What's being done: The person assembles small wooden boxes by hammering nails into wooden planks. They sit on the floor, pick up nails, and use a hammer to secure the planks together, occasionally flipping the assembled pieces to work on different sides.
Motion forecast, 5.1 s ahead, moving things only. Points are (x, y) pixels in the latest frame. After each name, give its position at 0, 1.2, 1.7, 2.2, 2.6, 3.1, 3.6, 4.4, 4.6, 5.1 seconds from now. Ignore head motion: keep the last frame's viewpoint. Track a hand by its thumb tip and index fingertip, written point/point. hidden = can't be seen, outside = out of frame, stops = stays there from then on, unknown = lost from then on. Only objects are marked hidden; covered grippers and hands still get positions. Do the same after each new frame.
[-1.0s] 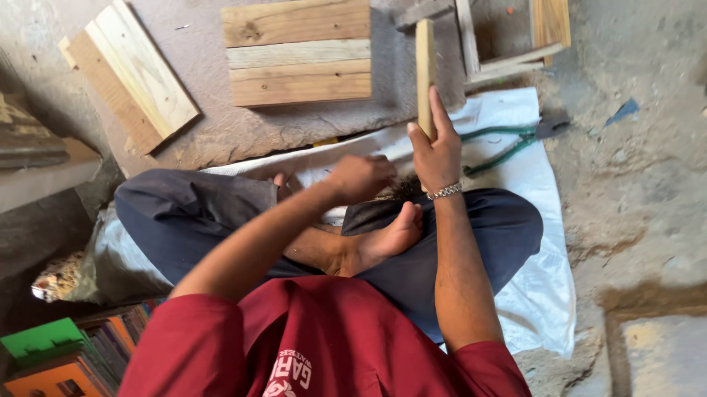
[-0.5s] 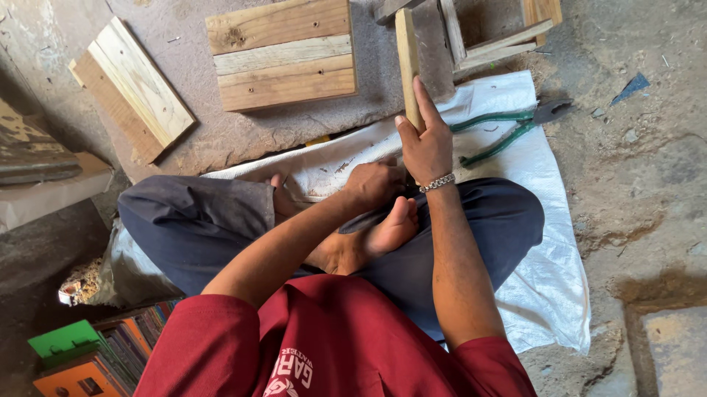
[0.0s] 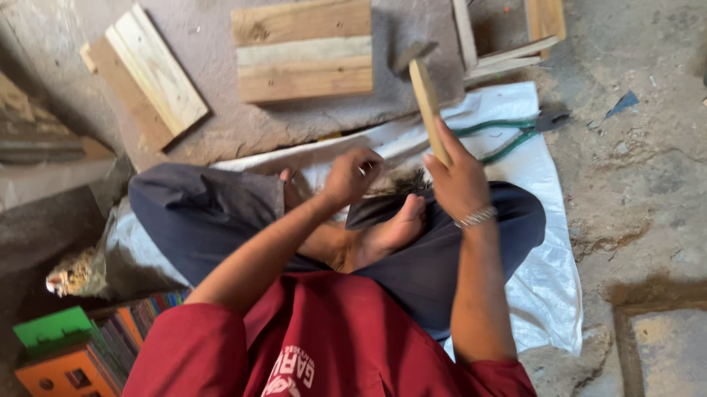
wooden-handled hammer: (428, 104) (428, 102) (429, 103) (430, 100) (395, 63) (371, 50) (367, 67) (380, 64) (583, 74) (411, 84)
small metal nail: (368, 168) (356, 28) (357, 27) (359, 26) hidden hidden hidden hidden hidden hidden
left hand: (380, 164)/(380, 159) (354, 34)/(352, 24) (356, 33)/(356, 25) (358, 33)/(357, 27) (361, 44)/(342, 9) (360, 44)/outside (359, 46)/outside (342, 43)/(316, 4) (344, 41)/(328, 8) (349, 45)/(328, 24)
right hand: (425, 152)/(439, 113) (418, 144)/(437, 109) (419, 146)/(438, 110) (420, 147)/(439, 110) (396, 132)/(407, 91) (381, 128)/(385, 86) (381, 129)/(379, 89) (405, 131)/(409, 92) (452, 144)/(459, 124) (410, 144)/(431, 108)

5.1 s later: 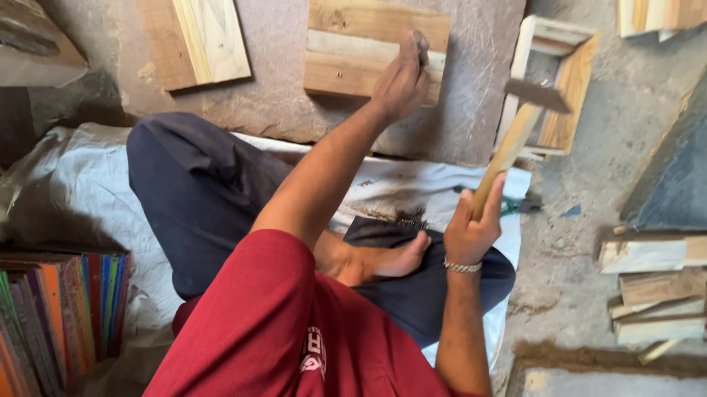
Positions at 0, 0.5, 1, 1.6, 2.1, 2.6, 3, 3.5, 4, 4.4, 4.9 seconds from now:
wooden-handled hammer: (509, 146) (443, 184) (464, 132) (414, 197) (448, 194) (454, 184) (456, 180) (438, 196) (438, 196) (438, 196) (467, 172)
wooden box with three-plank base: (376, 52) (384, 46) (393, 65) (411, 58) (396, 103) (403, 124) (401, 124) (447, 110) (439, 104) stops
left hand: (423, 65)/(418, 36) (355, 14)/(351, 7) (338, 101)/(334, 107) (393, 28)/(386, 21) (344, 112)/(320, 101) (388, 155)/(423, 67) (394, 151)/(424, 75) (414, 148)/(398, 63) (431, 129)/(405, 77) (431, 125)/(405, 77) (431, 122)/(404, 74)
right hand: (467, 188)/(503, 168) (430, 214)/(453, 183) (446, 156)/(474, 128) (403, 220)/(424, 193) (436, 211)/(457, 186) (429, 188)/(460, 174) (426, 164)/(434, 161) (469, 131)/(500, 94) (455, 126)/(488, 93) (472, 138)/(540, 100) (454, 174)/(456, 166)

